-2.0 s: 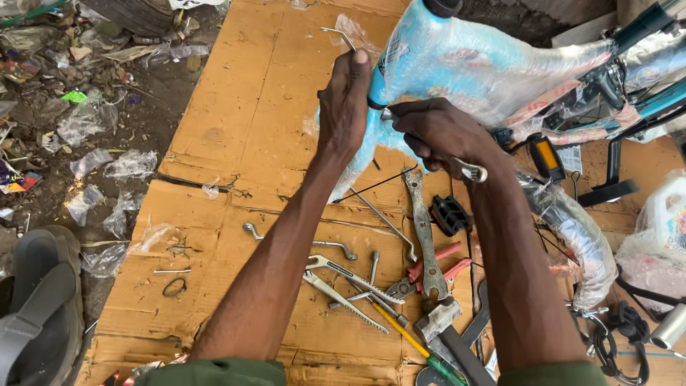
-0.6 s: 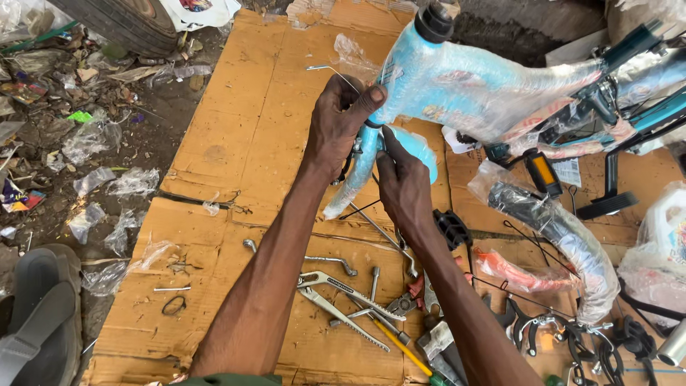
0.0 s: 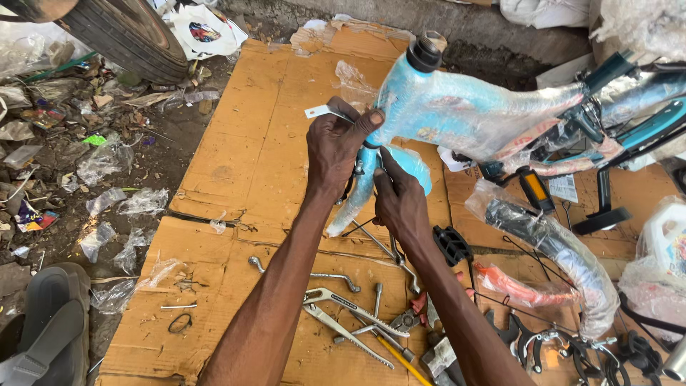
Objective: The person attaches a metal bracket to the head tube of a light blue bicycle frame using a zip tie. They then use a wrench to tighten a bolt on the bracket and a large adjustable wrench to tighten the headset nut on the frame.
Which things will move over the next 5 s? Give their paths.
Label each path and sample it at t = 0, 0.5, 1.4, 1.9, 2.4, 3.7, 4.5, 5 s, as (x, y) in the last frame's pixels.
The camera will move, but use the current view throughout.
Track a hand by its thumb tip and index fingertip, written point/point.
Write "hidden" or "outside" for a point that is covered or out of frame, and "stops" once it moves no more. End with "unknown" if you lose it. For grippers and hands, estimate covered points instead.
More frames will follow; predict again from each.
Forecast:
small silver ring spanner: (390, 209) (393, 207) (413, 201) (423, 181) (384, 205) (413, 211) (393, 197) (387, 198)
left hand: (380, 115)/(364, 133) (396, 130)/(363, 124) (355, 101)/(359, 127) (355, 105)/(358, 134) (344, 102)/(361, 125) (339, 136)/(341, 160) (355, 132)/(348, 146) (353, 130)/(354, 146)
right hand: (377, 168)/(382, 147) (378, 169)/(380, 148) (388, 168)/(386, 154) (387, 158)/(381, 153) (374, 182)/(382, 150) (419, 189)/(417, 184) (387, 182)/(393, 156) (377, 178)/(385, 148)

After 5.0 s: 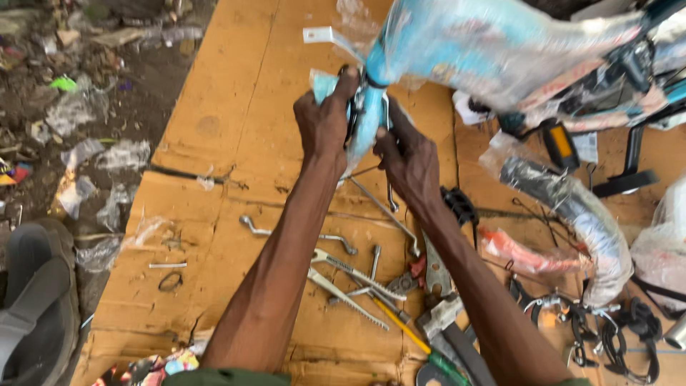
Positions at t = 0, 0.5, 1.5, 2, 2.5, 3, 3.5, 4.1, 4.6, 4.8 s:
small silver ring spanner: (389, 152) (440, 123) (435, 134) (399, 158) (450, 110) (395, 153) (402, 149) (383, 216) (372, 252) (372, 252)
large black double-ended wrench: (488, 334) (488, 334) (488, 334) (488, 334) (488, 334) (488, 334) (488, 334) (488, 334) (488, 334) (489, 350)
bent metal bracket: (332, 35) (330, 36) (326, 38) (328, 40) (325, 40) (328, 40) (327, 37) (339, 48) (323, 35) (324, 36)
left hand: (352, 70)/(354, 91) (351, 73)/(342, 91) (351, 68)/(348, 91) (350, 72)/(349, 100) (351, 69)/(347, 97) (351, 70)/(351, 96) (349, 68)/(348, 94) (347, 69)/(329, 89) (352, 73)/(344, 94) (353, 73)/(347, 96)
right hand: (379, 130)/(390, 95) (408, 108)/(399, 106) (394, 117)/(394, 100) (386, 128)/(390, 98) (400, 105)/(393, 104) (384, 123)/(388, 96) (390, 117)/(390, 95) (387, 212)/(397, 179) (468, 317)/(500, 311) (469, 318)/(507, 309)

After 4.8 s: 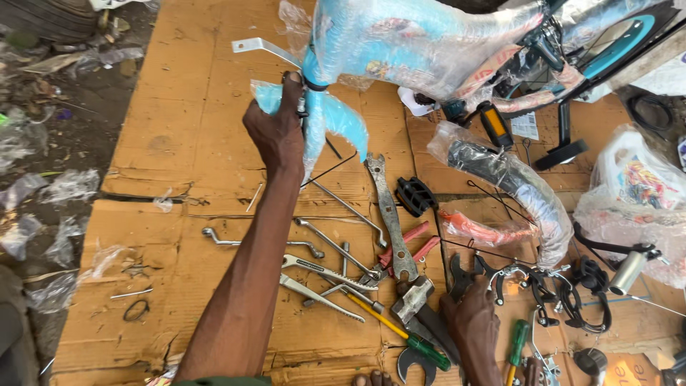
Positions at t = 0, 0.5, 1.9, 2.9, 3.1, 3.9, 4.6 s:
large black double-ended wrench: (445, 315) (474, 308) (300, 89) (417, 66) (416, 53) outside outside
bent metal bracket: (262, 44) (265, 45) (263, 41) (264, 50) (262, 56) (272, 50) (281, 36)
light blue bicycle fork with fender: (315, 116) (316, 113) hidden (320, 112) (317, 113) (320, 112) (329, 109)
left hand: (294, 76)/(294, 99) (296, 75)/(291, 103) (331, 109)/(309, 92) (326, 102)/(309, 91) (325, 103)/(309, 91) (337, 106)/(318, 86) (339, 102)/(322, 83)
right hand: (442, 298)/(475, 283) (463, 301)/(491, 280) (338, 15)/(329, 24) (355, 56)/(373, 44) (369, 64)/(389, 47) (403, 51)/(421, 38) (494, 17)/(475, 44)

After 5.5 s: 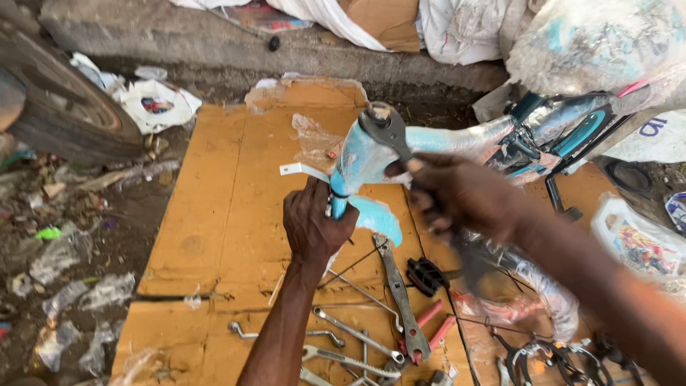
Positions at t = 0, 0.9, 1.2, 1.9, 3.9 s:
large black double-ended wrench: (427, 190) (461, 158) (459, 163) (447, 101) (261, 122)
right hand: (408, 164)/(392, 166) (429, 142)/(436, 138) (458, 206)/(458, 193) (444, 118)/(435, 99) (165, 182)/(129, 97)

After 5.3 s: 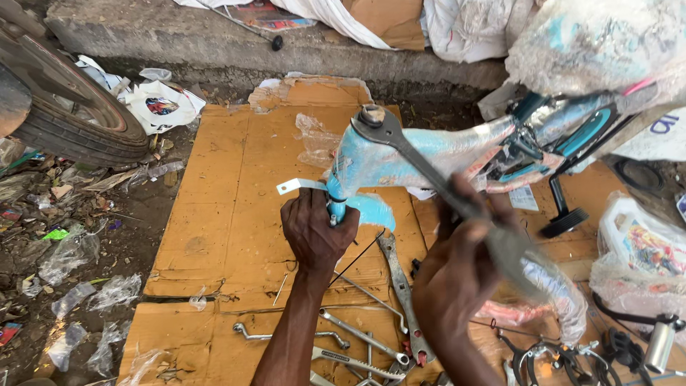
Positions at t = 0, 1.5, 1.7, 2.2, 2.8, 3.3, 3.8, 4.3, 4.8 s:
large black double-ended wrench: (447, 193) (311, 192) (408, 214) (412, 221) (462, 177) (473, 164) (402, 77) (511, 95) (472, 213)
right hand: (482, 226)/(493, 198) (277, 231)/(281, 216) (378, 289)/(377, 244) (395, 247)/(406, 221) (517, 169)/(469, 157) (523, 138)/(498, 162) (402, 38)/(420, 52) (538, 83)/(542, 84) (461, 221)/(460, 196)

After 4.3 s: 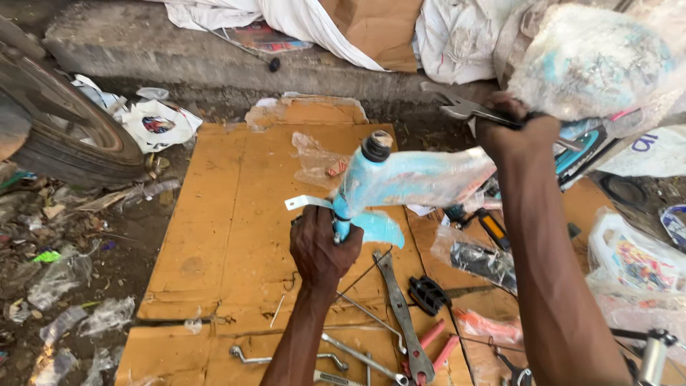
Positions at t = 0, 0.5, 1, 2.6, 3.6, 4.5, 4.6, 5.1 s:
large black double-ended wrench: (504, 118) (471, 234) (436, 259) (320, 241) (345, 243) (342, 254) (326, 241) (352, 252)
left hand: (349, 220)/(334, 209) (350, 222)/(334, 208) (347, 224)/(330, 215) (266, 240)/(284, 223) (349, 230)/(328, 210) (287, 231)/(300, 217) (301, 225)/(298, 214) (324, 228)/(334, 223)
right hand: (529, 107)/(532, 109) (461, 242)/(459, 217) (434, 261)/(439, 246) (334, 210)/(331, 207) (339, 206)/(353, 215) (346, 228)/(338, 229) (334, 207)/(328, 213) (353, 189)/(353, 201)

